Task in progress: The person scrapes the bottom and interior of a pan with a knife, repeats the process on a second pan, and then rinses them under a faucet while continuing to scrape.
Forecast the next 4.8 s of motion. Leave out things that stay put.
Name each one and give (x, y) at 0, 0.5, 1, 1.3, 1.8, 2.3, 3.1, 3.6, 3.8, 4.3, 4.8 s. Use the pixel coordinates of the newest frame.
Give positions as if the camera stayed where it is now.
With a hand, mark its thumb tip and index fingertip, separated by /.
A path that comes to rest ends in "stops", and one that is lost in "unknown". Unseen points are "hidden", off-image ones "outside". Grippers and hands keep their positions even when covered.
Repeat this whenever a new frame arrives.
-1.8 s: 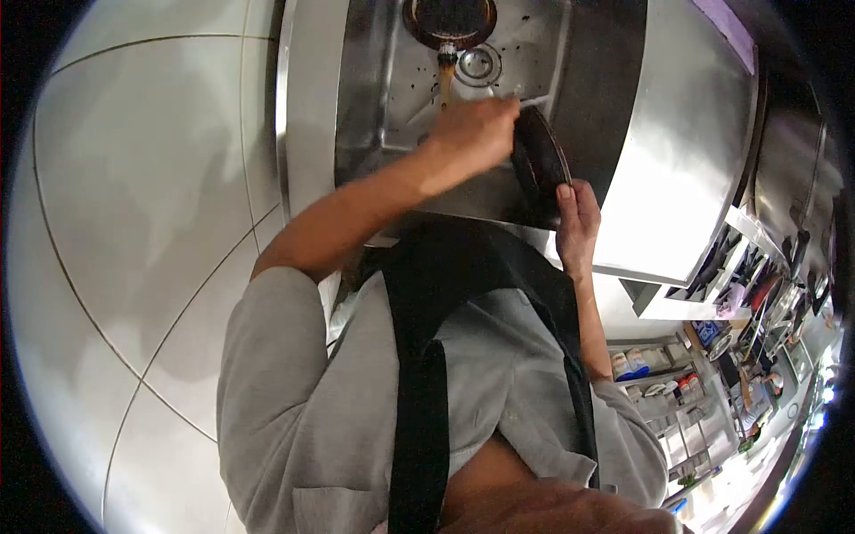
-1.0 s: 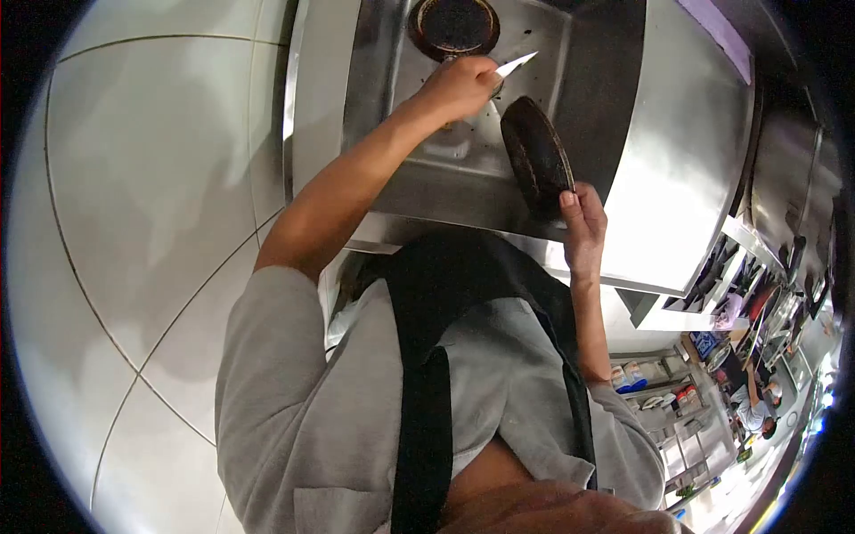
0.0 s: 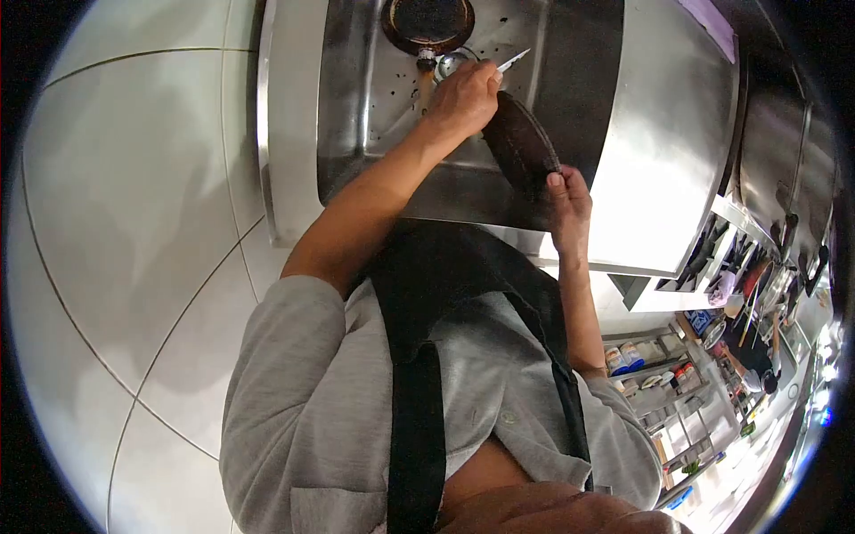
kitchen knife: (501, 68) (527, 128) (511, 99) (525, 80) (476, 83) (488, 92) (510, 106) (429, 78) (380, 57) (374, 44) (374, 40)
burnt frying pan with wooden handle: (521, 147) (526, 147) (520, 141) (519, 146) (515, 151) (517, 149) (527, 139) (532, 70) (517, 75) (488, 89) (488, 89)
left hand: (499, 76)/(492, 78) (506, 151)/(502, 141) (498, 115)/(496, 116) (521, 88)/(515, 90) (471, 86)/(465, 91) (480, 102)/(475, 106) (494, 122)/(492, 119) (424, 87)/(420, 92) (377, 65)/(377, 74) (371, 52)/(380, 63) (371, 49)/(380, 62)
right hand: (552, 173)/(546, 176) (546, 172)/(540, 175) (544, 159)/(537, 160) (549, 170)/(545, 169) (538, 171)/(535, 171) (548, 164)/(542, 167) (543, 155)/(538, 160) (543, 84)/(539, 89) (508, 89)/(514, 84) (408, 73)/(428, 74) (463, 17)/(439, 14)

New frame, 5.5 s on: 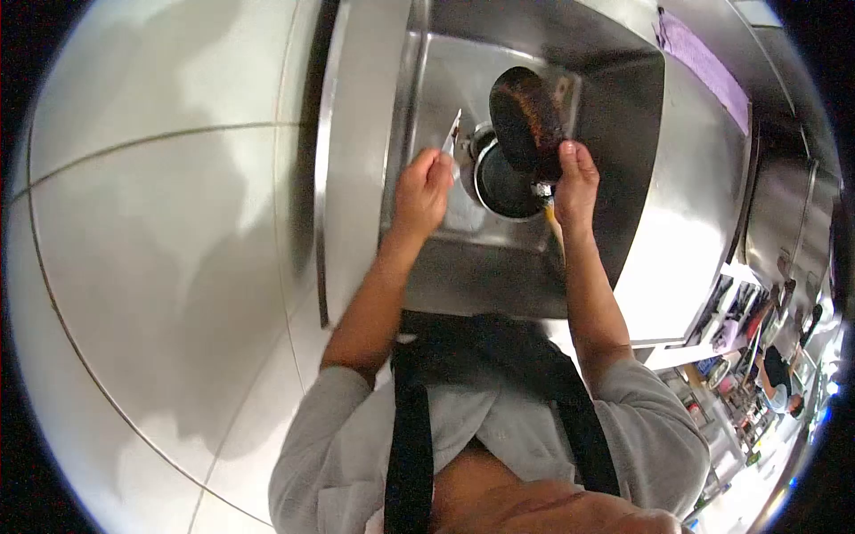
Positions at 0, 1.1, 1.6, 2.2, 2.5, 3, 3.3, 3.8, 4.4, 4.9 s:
kitchen knife: (449, 144) (545, 163) (549, 165) (528, 148) (541, 180) (535, 173) (502, 137) (497, 123) (527, 162) (480, 94)
burnt frying pan with wooden handle: (526, 123) (520, 154) (518, 151) (523, 171) (517, 163) (516, 165) (516, 178) (516, 171) stops
left hand: (448, 158)/(448, 168) (531, 172)/(526, 168) (532, 169)/(524, 165) (520, 162)/(514, 161) (530, 186)/(522, 186) (524, 184)/(518, 177) (496, 152)/(492, 150) (492, 129)/(487, 130) (508, 177)/(502, 172) (480, 100)/(473, 93)
right hand: (563, 142)/(553, 144) (547, 181)/(537, 179) (536, 185)/(529, 178) (533, 188)/(525, 184) (537, 184)/(529, 180) (537, 188)/(528, 188) (534, 192)/(525, 188) (531, 189)/(528, 190) (533, 199)/(528, 199) (538, 202)/(535, 201)

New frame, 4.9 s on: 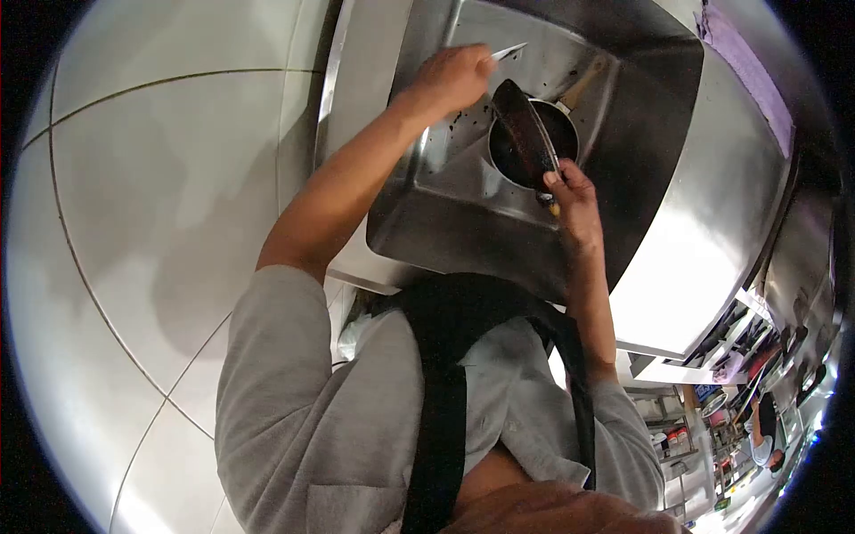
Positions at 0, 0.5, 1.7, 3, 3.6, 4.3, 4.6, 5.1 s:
kitchen knife: (497, 56) (546, 74) (542, 109) (543, 34) (576, 89) (541, 93) (577, 143) (569, 140)
burnt frying pan with wooden handle: (525, 133) (535, 135) (539, 133) (568, 127) (573, 158) (561, 161) (560, 147) (557, 150)
left hand: (495, 61)/(490, 55) (551, 89)/(542, 86) (531, 125)/(524, 122) (547, 45)/(556, 42) (580, 108)/(563, 101) (532, 111)/(525, 108) (556, 165)/(547, 157) (539, 155)/(531, 144)
right hand: (546, 174)/(543, 173) (557, 170)/(557, 170) (568, 155)/(560, 160) (628, 181)/(617, 174) (612, 191)/(602, 189) (582, 191)/(577, 193) stops

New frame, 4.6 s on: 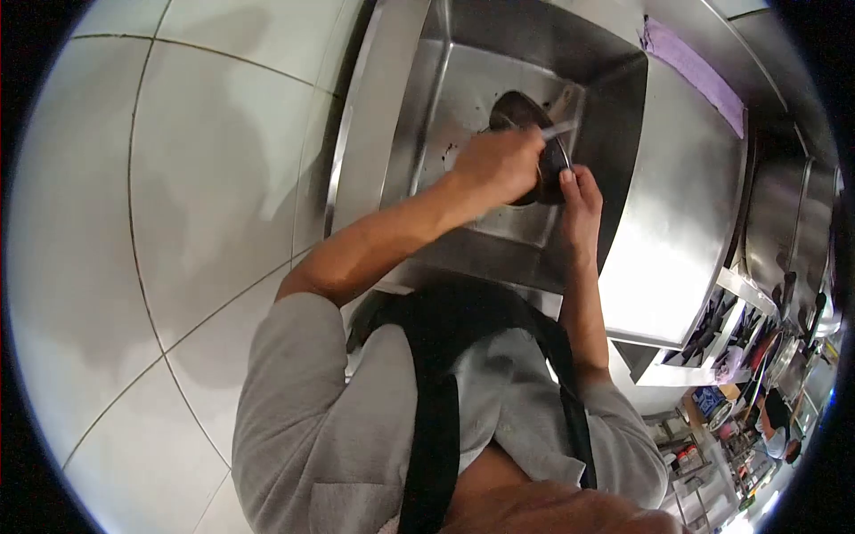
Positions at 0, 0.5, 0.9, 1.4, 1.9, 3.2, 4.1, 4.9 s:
kitchen knife: (546, 132) (539, 131) (533, 113) (544, 136) (527, 107) (545, 153) (562, 183) (547, 154)
burnt frying pan with wooden handle: (534, 144) (532, 146) (535, 148) (534, 147) (544, 163) (555, 196) (542, 176) (540, 189)
left hand: (532, 150)/(524, 148) (518, 144)/(512, 139) (524, 130)/(516, 128) (524, 162)/(518, 150) (530, 116)/(530, 118) (535, 177)/(532, 170) (539, 199)/(541, 192) (550, 167)/(543, 159)
right hand: (565, 170)/(559, 178) (560, 172)/(554, 177) (561, 169)/(555, 177) (557, 176)/(552, 180) (580, 193)/(573, 193) (574, 210)/(570, 211) (571, 207)/(567, 208) (560, 212)/(555, 214)

